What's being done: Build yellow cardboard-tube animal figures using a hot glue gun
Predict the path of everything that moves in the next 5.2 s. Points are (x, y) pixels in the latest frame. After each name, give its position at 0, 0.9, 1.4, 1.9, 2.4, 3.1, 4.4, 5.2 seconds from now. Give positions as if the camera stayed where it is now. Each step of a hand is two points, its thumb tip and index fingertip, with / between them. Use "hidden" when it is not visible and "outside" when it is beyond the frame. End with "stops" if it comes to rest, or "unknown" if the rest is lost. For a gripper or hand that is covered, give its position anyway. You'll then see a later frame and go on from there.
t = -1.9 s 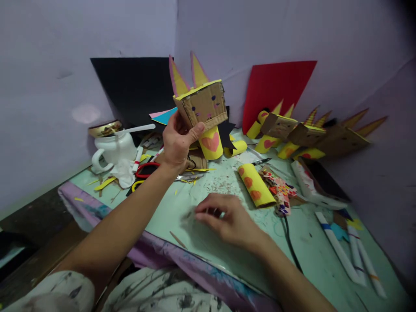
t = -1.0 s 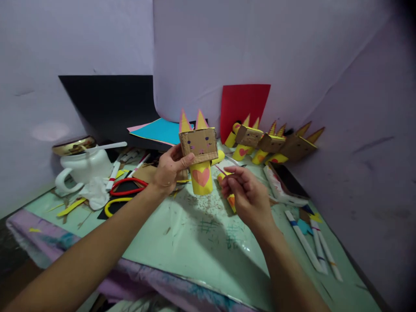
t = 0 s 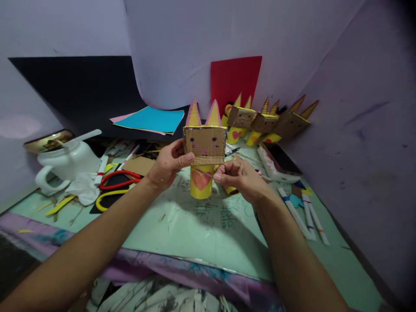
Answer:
yellow tube animal figure with cardboard box head and pink-edged ears: (204, 153) (201, 149) (203, 151) (204, 152) (205, 153) (202, 153) (195, 150) (198, 152)
floral-patterned hot glue gun: (251, 176) (251, 176) (251, 176) (251, 176) (251, 176) (251, 176) (247, 170) (246, 184)
left hand: (196, 156)/(198, 142) (194, 152)/(195, 142) (196, 154)/(198, 143) (197, 154)/(198, 143) (198, 156)/(199, 144) (193, 147)/(197, 145) (188, 146)/(193, 140) (193, 149)/(195, 141)
right hand: (212, 177)/(220, 181) (213, 162)/(216, 172) (213, 165)/(215, 176) (216, 166)/(217, 175) (215, 166)/(218, 175) (238, 156)/(232, 164) (246, 176)/(251, 183) (231, 199)/(229, 200)

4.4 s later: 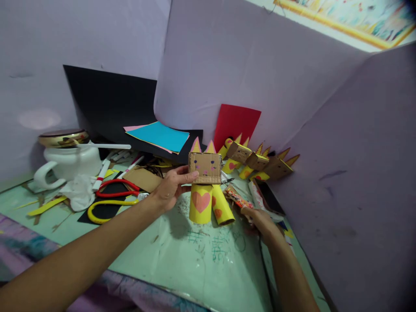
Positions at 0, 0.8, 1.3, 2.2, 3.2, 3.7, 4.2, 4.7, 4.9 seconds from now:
floral-patterned hot glue gun: (240, 202) (242, 218) (238, 217) (237, 217) (241, 217) (235, 218) (237, 217) (257, 211) (258, 202)
left hand: (200, 174)/(203, 167) (205, 177)/(204, 169) (208, 181)/(203, 169) stops
right hand: (239, 208)/(244, 216) (231, 231)/(228, 231) (229, 228)/(223, 216) (225, 227)/(220, 217) (226, 225)/(222, 211) (220, 227)/(216, 219) (221, 225)/(219, 214) (243, 217)/(242, 229) (250, 208)/(253, 209)

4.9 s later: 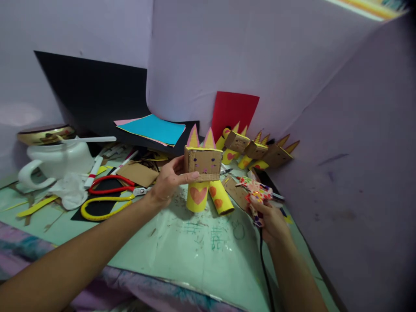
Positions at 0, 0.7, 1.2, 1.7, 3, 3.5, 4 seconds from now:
yellow tube animal figure with cardboard box head and pink-edged ears: (202, 172) (205, 174) (207, 174) (210, 177) (212, 183) (209, 185) (231, 179)
floral-patterned hot glue gun: (256, 191) (245, 199) (245, 199) (245, 199) hidden hidden hidden
left hand: (201, 173)/(197, 158) (203, 175)/(199, 161) (207, 177)/(204, 164) (208, 186)/(208, 169) (203, 199)/(209, 169) (197, 208)/(208, 170) unknown
right hand: (248, 197)/(251, 198) (245, 194)/(248, 195) (191, 205)/(200, 186) (197, 205)/(203, 195) (213, 194)/(221, 164) (211, 194)/(222, 165) (237, 179)/(246, 163)

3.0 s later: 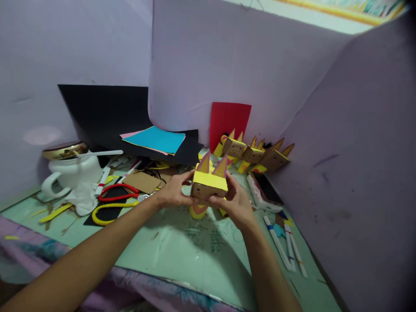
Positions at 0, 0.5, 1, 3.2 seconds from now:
yellow tube animal figure with cardboard box head and pink-edged ears: (208, 187) (206, 189) (226, 182) (234, 182)
left hand: (200, 202)/(206, 174) (195, 210)/(206, 175) unknown
right hand: (208, 197)/(216, 169) (207, 197)/(218, 170) (230, 182)/(240, 167) (251, 176)/(246, 170)

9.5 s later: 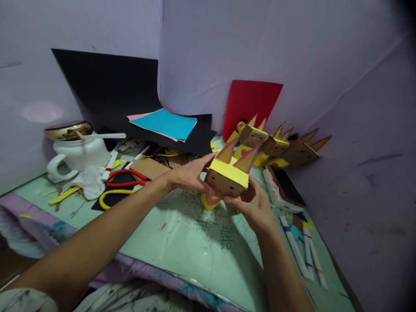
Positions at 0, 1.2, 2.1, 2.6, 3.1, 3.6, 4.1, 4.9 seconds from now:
right hand: (223, 197)/(232, 174) (223, 198)/(233, 174) (224, 197)/(232, 173) (224, 197)/(232, 169) (271, 180)/(274, 168) (238, 172)/(233, 171) (243, 175)/(240, 178) (242, 195)/(255, 164)

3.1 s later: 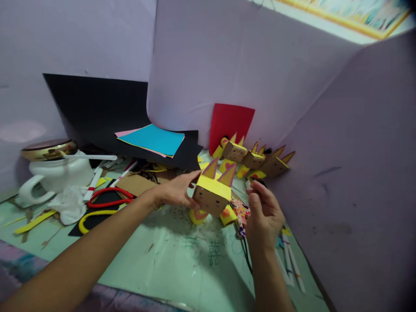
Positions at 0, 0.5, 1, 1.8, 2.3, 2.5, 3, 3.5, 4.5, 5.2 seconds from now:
yellow tube animal figure with cardboard box head and pink-edged ears: (211, 197) (210, 196) (211, 196) (211, 196) (209, 194) (209, 194) (207, 186) (211, 182) (222, 173) (205, 176)
left hand: (204, 211)/(213, 175) (202, 212)/(214, 175) (202, 212)/(215, 172) (203, 210)/(215, 172) (203, 211)/(212, 173) (203, 212)/(212, 173) (204, 197)/(208, 172) (213, 186)/(210, 173) (208, 177)/(198, 159) (214, 181)/(195, 155)
right hand: (249, 194)/(252, 183) (222, 187)/(218, 186) (226, 189)/(224, 192) (226, 208)/(236, 179) (206, 210)/(219, 176) (204, 212)/(219, 177) (209, 213)/(224, 177) unknown

